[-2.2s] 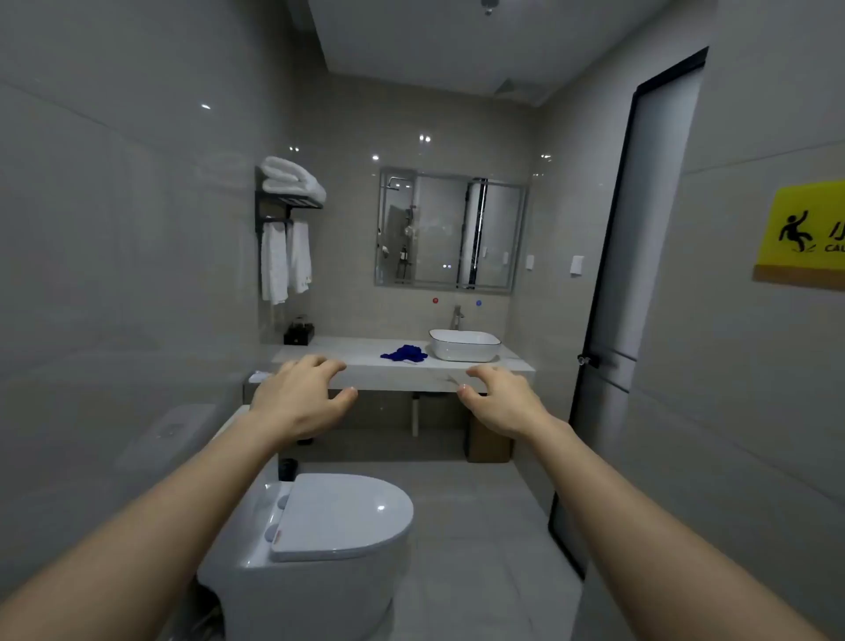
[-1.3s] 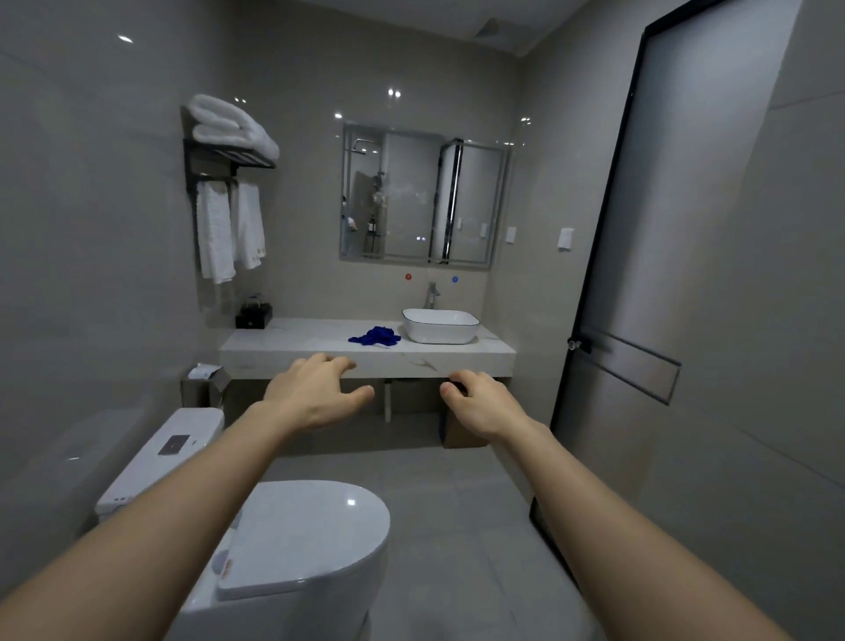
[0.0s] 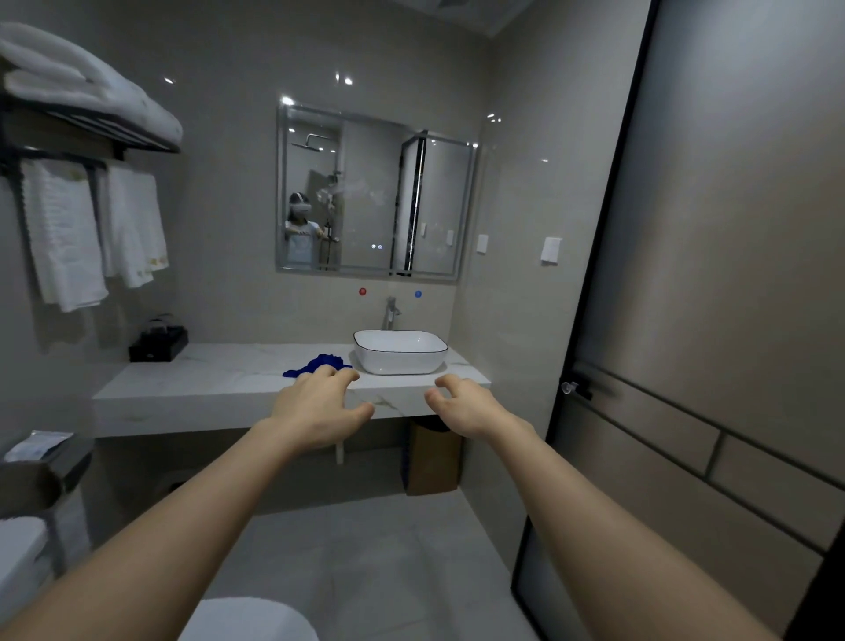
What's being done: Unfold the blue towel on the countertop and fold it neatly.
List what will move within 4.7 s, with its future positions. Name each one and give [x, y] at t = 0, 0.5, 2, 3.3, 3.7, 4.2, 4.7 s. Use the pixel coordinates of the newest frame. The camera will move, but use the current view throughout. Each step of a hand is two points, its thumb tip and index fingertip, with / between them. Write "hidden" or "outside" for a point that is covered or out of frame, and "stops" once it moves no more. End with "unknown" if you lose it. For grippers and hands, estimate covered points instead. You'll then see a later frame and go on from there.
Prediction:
left hand: [372, 397]/[358, 364] [382, 377]/[369, 354] [386, 314]/[376, 306] [318, 305]/[308, 301] [316, 322]/[308, 318] [312, 340]/[305, 339] [311, 349]/[304, 349]
right hand: [426, 386]/[435, 377] [437, 377]/[444, 375] [410, 311]/[413, 312] [337, 303]/[339, 304] [331, 319]/[334, 322] [325, 339]/[328, 342] [325, 351]/[328, 356]

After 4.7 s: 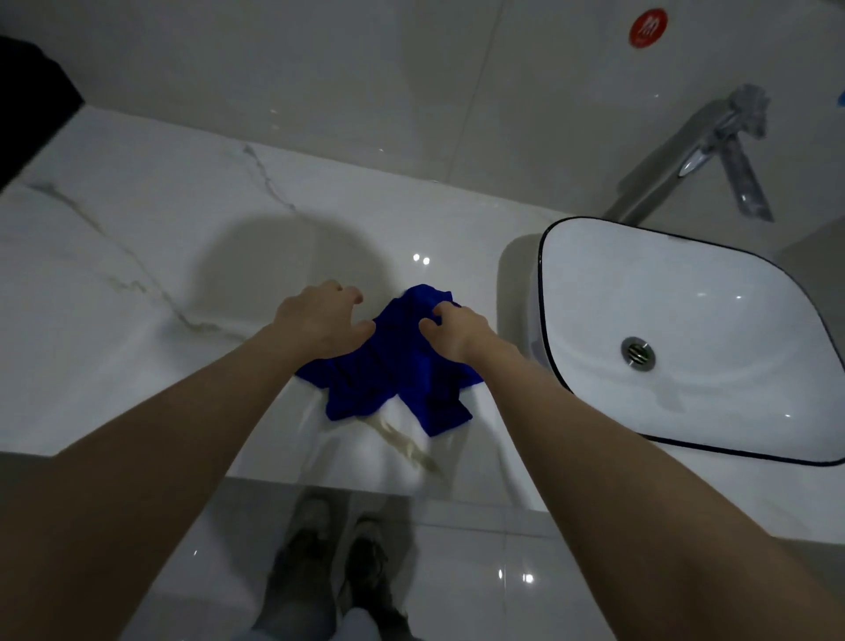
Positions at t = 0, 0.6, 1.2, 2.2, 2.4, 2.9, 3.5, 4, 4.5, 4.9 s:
blue towel: [396, 359] [396, 359] [392, 351] [394, 341] [387, 331] [382, 298] [362, 316] [346, 299] [350, 310] [337, 313]
left hand: [374, 319]/[358, 287] [388, 326]/[376, 302] [389, 301]/[379, 282] [401, 226]/[412, 232] [396, 209]/[400, 223] [363, 118]/[364, 153] [375, 179]/[400, 155] [323, 115]/[350, 108] [362, 205]/[383, 114] [331, 152]/[357, 166]
right hand: [422, 320]/[432, 324] [435, 338]/[449, 328] [453, 283]/[445, 286] [421, 221]/[425, 226] [395, 243]/[403, 218] [429, 231]/[428, 243] [371, 168]/[389, 158] [388, 241]/[380, 232] [341, 191]/[330, 161] [370, 207]/[370, 198]

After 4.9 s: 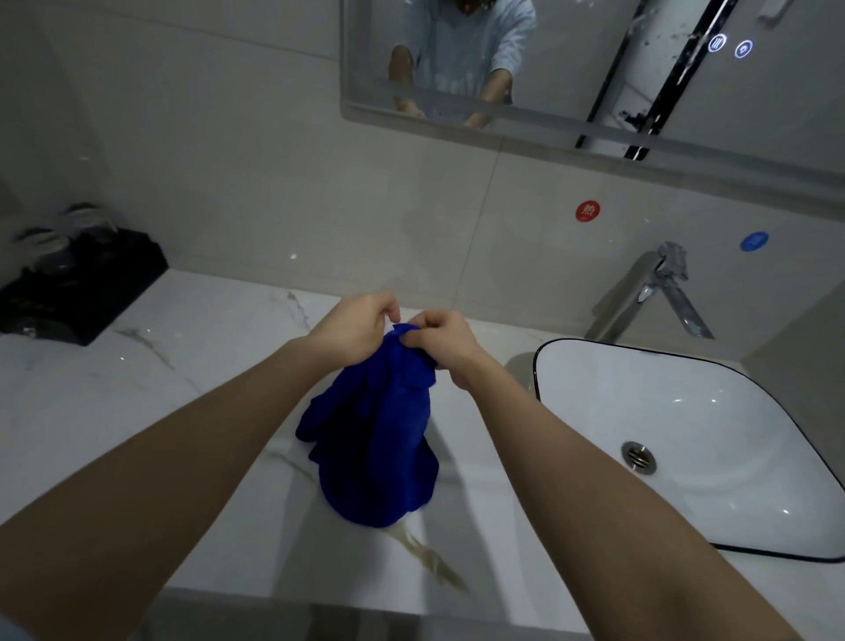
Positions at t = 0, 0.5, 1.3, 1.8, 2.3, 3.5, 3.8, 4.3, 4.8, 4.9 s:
blue towel: [376, 426] [365, 406] [350, 414] [369, 458] [360, 520] [364, 306] [400, 294] [393, 597] [347, 551] [349, 532]
left hand: [376, 309]/[393, 316] [381, 272]/[383, 290] [308, 285]/[300, 297] [296, 345]/[283, 347] [268, 465]/[276, 447] [294, 111]/[311, 97] outside [285, 497]/[294, 509] [273, 483]/[271, 462] [271, 466]/[278, 428]
right hand: [403, 344]/[404, 338] [381, 377]/[380, 352] [407, 454]/[417, 435] [480, 482]/[482, 482] [477, 497]/[486, 517] [529, 165]/[525, 152] [648, 87]/[670, 58] [518, 479]/[536, 503] [469, 486]/[455, 486] [469, 470]/[453, 469]

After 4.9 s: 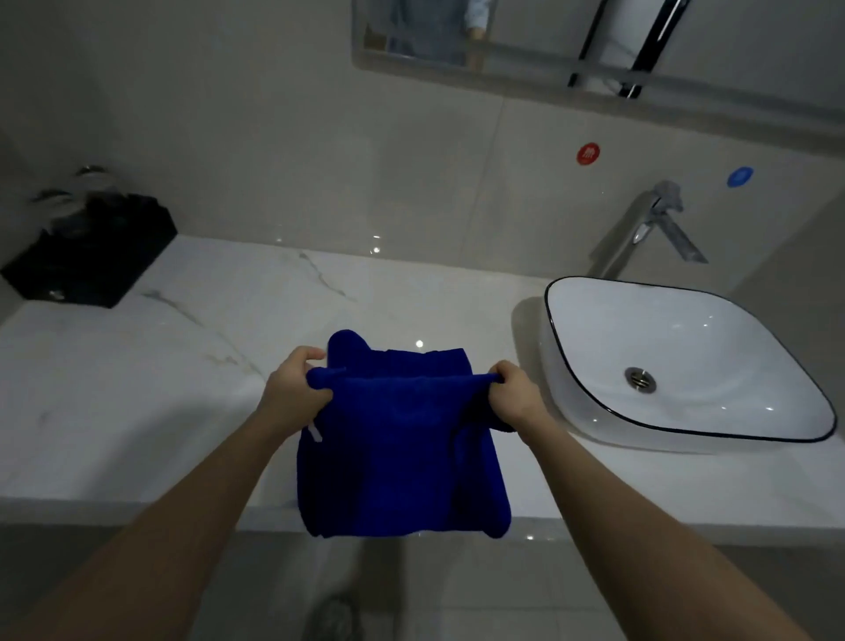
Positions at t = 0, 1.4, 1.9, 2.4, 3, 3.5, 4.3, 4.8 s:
blue towel: [401, 443] [403, 437] [403, 434] [379, 431] [367, 417] [372, 414] [404, 387] [387, 310]
left hand: [326, 390]/[326, 359] [335, 432]/[334, 424] [326, 404]/[344, 398] [338, 364]/[340, 367] [336, 336]/[341, 332] [343, 330]/[350, 323] [386, 228]/[397, 214] [362, 117]/[380, 103]
right hand: [502, 385]/[488, 385] [478, 430]/[476, 421] [476, 421]/[467, 420] [382, 358]/[378, 356] [335, 332]/[327, 329] [347, 323]/[343, 333] [409, 328]/[415, 338] [422, 339]/[440, 346]

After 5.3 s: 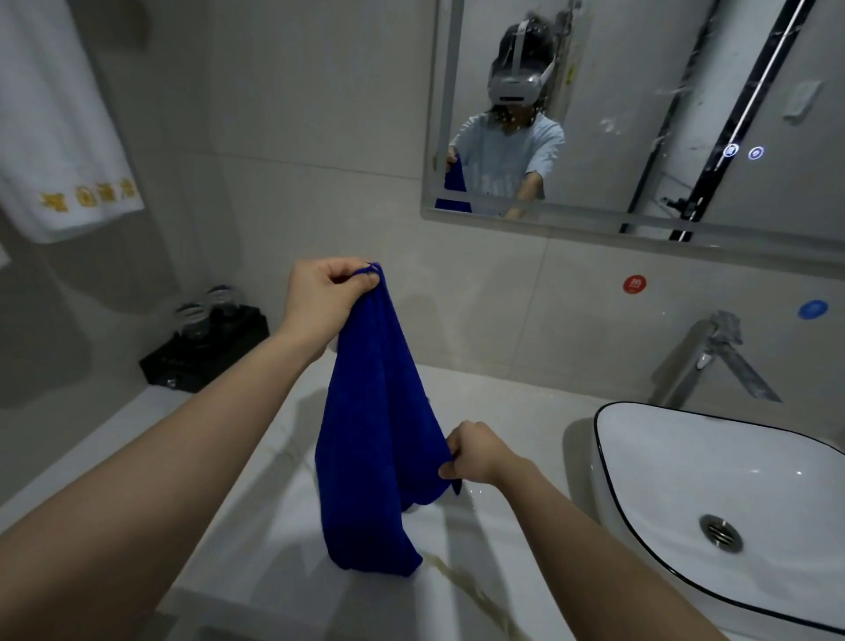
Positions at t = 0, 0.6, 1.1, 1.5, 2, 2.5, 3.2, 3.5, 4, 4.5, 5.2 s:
blue towel: [376, 434] [392, 408] [405, 390] [430, 361] [460, 395] [456, 593] [442, 536] [441, 541] [442, 544] [444, 542] [444, 533]
left hand: [373, 272]/[379, 268] [350, 264]/[355, 264] [348, 253]/[354, 257] [363, 245]/[364, 236] [369, 306]/[368, 288] [352, 534]/[354, 516] [361, 453]/[363, 454] [376, 463]/[378, 468] [387, 479]/[392, 483] [396, 480]/[402, 483] [387, 458]/[385, 462]
right hand: [446, 470]/[467, 471] [493, 424]/[491, 417] [524, 382]/[515, 382] [554, 325]/[544, 327] [608, 396]/[589, 382] outside/[567, 635] [551, 506]/[544, 505] [539, 503]/[532, 504] [533, 507]/[525, 507] [530, 512]/[529, 510] [540, 515]/[537, 513]

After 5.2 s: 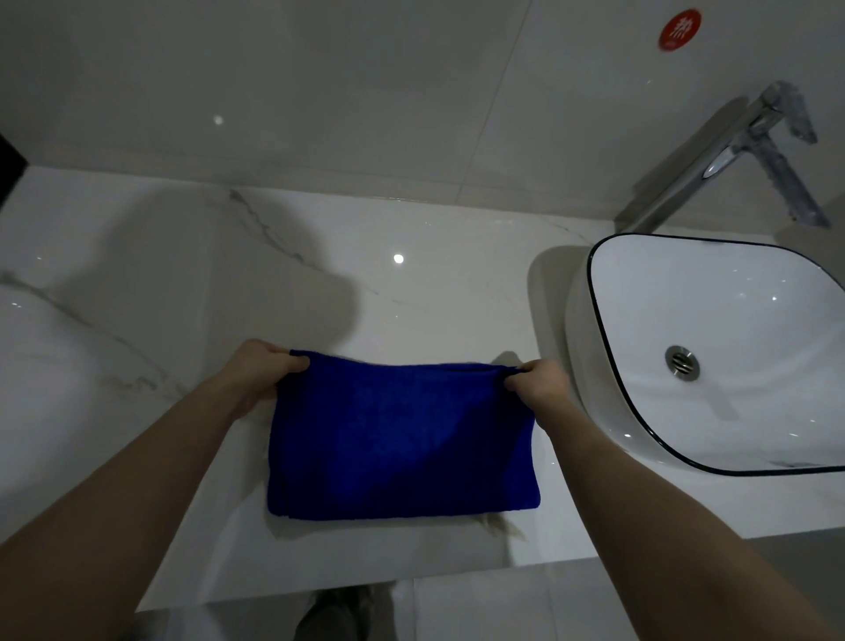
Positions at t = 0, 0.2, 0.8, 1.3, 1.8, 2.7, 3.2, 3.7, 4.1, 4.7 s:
blue towel: [403, 439] [402, 439] [404, 428] [407, 439] [552, 200] [458, 575] [431, 472] [420, 457] stops
left hand: [308, 364]/[306, 365] [305, 369]/[311, 372] [319, 359]/[319, 353] [297, 367]/[304, 374] unknown
right hand: [512, 389]/[509, 389] [510, 391]/[509, 393] [517, 379]/[510, 375] [531, 418]/[526, 405] outside [611, 554]/[615, 562] [566, 413]/[549, 407] [538, 389]/[533, 382] [348, 417]/[335, 379] [394, 435]/[383, 428]

